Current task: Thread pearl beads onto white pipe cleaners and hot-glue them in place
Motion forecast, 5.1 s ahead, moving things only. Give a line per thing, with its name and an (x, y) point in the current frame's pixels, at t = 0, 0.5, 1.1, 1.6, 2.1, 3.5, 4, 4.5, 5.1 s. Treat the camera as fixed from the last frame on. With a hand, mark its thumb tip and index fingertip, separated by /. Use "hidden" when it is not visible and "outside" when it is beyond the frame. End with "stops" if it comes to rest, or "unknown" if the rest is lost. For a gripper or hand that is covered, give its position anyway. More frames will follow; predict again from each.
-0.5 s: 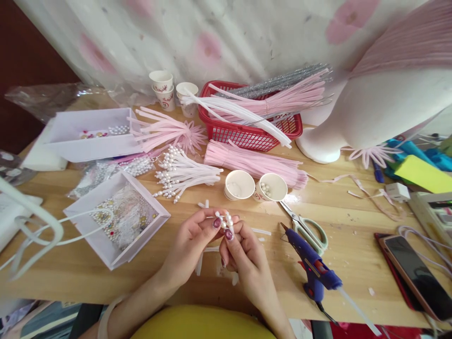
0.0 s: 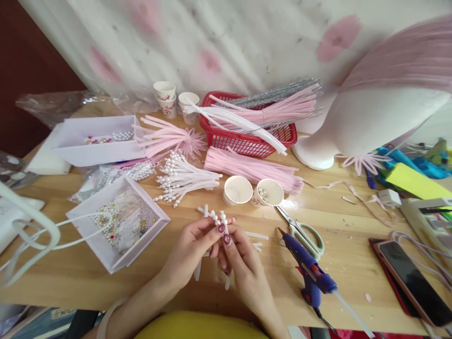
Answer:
pearl-beaded white pipe cleaners: (220, 221) (209, 220) (229, 224) (230, 223) (229, 223) (212, 237) outside (245, 329) (211, 244)
left hand: (228, 226)/(234, 222) (219, 226)/(225, 235) (224, 234)/(229, 249) (224, 231)/(231, 246) (225, 228)/(224, 247) (216, 253)/(219, 252) outside (232, 335)/(247, 300) (212, 261)/(214, 260)
right hand: (225, 235)/(218, 244) (233, 235)/(229, 238) (226, 231)/(225, 226) stops

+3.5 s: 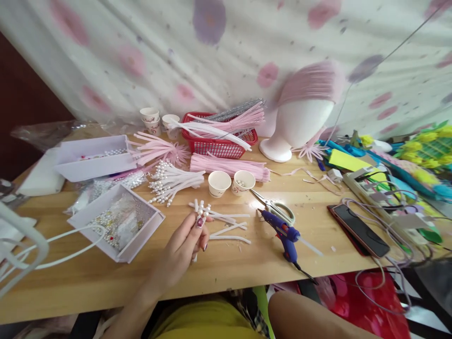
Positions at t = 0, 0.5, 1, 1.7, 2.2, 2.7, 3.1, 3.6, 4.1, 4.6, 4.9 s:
pearl-beaded white pipe cleaners: (202, 212) (222, 263) (231, 252) (202, 219) (211, 222) (213, 239) stops
blue hot glue gun: (282, 229) (282, 229) (282, 229) (282, 229) (286, 227) (257, 232) (256, 231) (255, 232) (253, 233) (254, 234) (258, 232)
left hand: (206, 219)/(210, 226) (215, 273)/(221, 287) (222, 259)/(233, 248) (204, 226)/(207, 235) (209, 223)/(210, 232) (207, 233)/(208, 247) (207, 234)/(209, 248) stops

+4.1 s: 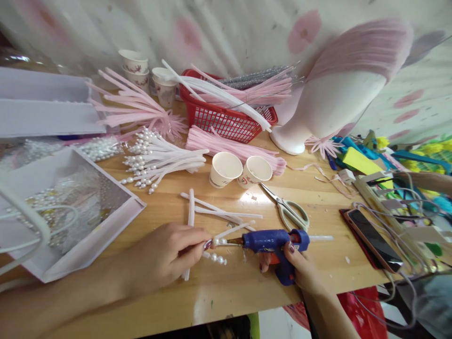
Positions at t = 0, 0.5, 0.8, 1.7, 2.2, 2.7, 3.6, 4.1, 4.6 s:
right hand: (283, 240)/(264, 266) (280, 245)/(265, 267) (287, 239)/(267, 263) (289, 243)/(274, 280) (289, 242)/(276, 281) (289, 241)/(273, 278) (286, 246)/(271, 280) (288, 243)/(275, 278) (289, 243)/(273, 276)

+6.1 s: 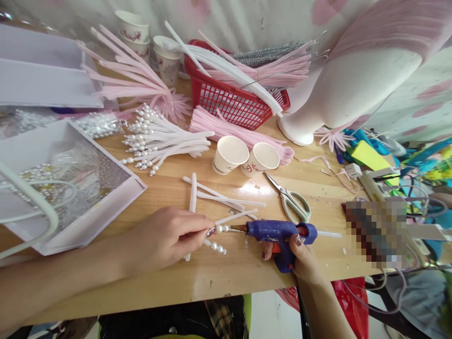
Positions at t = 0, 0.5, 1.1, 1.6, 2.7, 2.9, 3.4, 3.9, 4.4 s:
pearl-beaded white pipe cleaners: (215, 238) (216, 239) (216, 239) (217, 238) (253, 257) (271, 266) (256, 255) (245, 246) (236, 240)
blue hot glue gun: (281, 234) (282, 233) (282, 233) (278, 234) (340, 215) stops
left hand: (208, 230)/(206, 247) (209, 232)/(207, 248) (208, 231)/(208, 247) (207, 227)/(208, 242) (293, 296)/(256, 266) (303, 297)/(272, 266) (102, 175)/(123, 175) (113, 178)/(120, 182) unknown
right hand: (290, 233)/(269, 264) (290, 230)/(270, 261) (292, 231)/(265, 259) (290, 232)/(275, 269) (368, 262)/(357, 263) (339, 321)/(293, 272) unknown

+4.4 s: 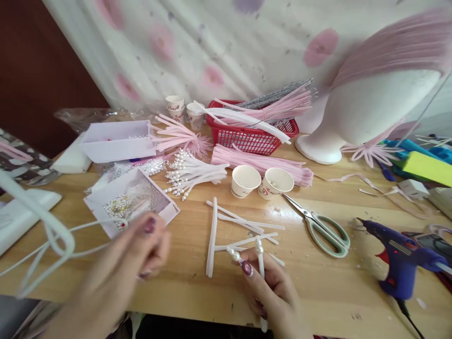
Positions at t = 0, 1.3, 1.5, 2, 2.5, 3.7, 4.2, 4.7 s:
right hand: (246, 259)/(236, 268) (246, 264)/(243, 282) (239, 261)/(242, 283) (238, 260)/(242, 281) (243, 261)/(246, 283) (246, 262)/(247, 286) (248, 263)/(243, 280) (247, 262)/(243, 281)

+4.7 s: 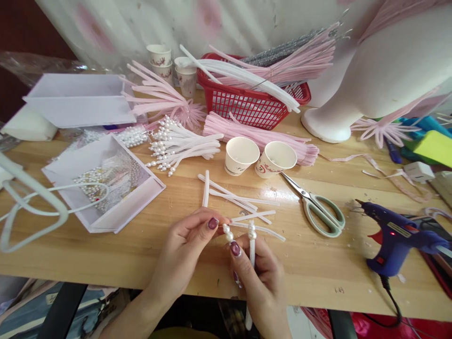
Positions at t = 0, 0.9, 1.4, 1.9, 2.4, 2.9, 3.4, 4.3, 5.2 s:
pearl-beaded white pipe cleaners: (241, 239) (243, 259) (265, 330) outside (251, 305) (276, 275) (279, 257) (261, 229) hidden
left hand: (220, 220)/(226, 227) (222, 235)/(227, 251) (211, 271)/(239, 312) (188, 294)/outside (191, 263)/(194, 273) (152, 269)/(166, 237) (173, 235)/(177, 211) (225, 230)/(230, 216) unknown
right hand: (235, 242)/(230, 260) (234, 264)/(228, 279) outside/(228, 328) unknown

